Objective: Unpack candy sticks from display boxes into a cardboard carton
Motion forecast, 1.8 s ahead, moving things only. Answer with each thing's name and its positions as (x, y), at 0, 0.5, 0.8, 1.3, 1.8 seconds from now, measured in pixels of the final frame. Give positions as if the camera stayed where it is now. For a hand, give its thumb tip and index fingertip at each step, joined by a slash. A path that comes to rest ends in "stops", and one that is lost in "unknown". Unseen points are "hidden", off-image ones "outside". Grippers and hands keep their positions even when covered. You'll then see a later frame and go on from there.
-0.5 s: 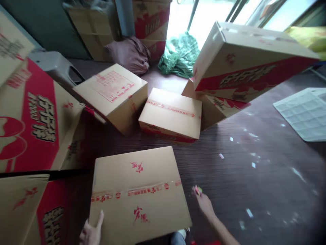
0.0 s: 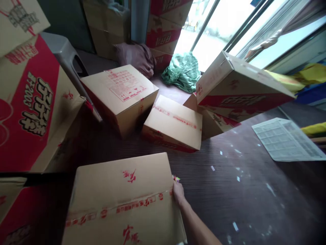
large tan and red candy carton: (124, 204) (143, 168) stops
smaller cardboard box with red-printed tape: (174, 123) (174, 123) (171, 126) (175, 139) (189, 143)
small pink box cutter: (176, 179) (185, 140) (186, 105) (198, 125) (196, 129)
right hand: (171, 178)/(170, 185) (185, 140)/(183, 143) (187, 107)/(186, 108) (198, 126)/(198, 127) (188, 126)/(183, 125)

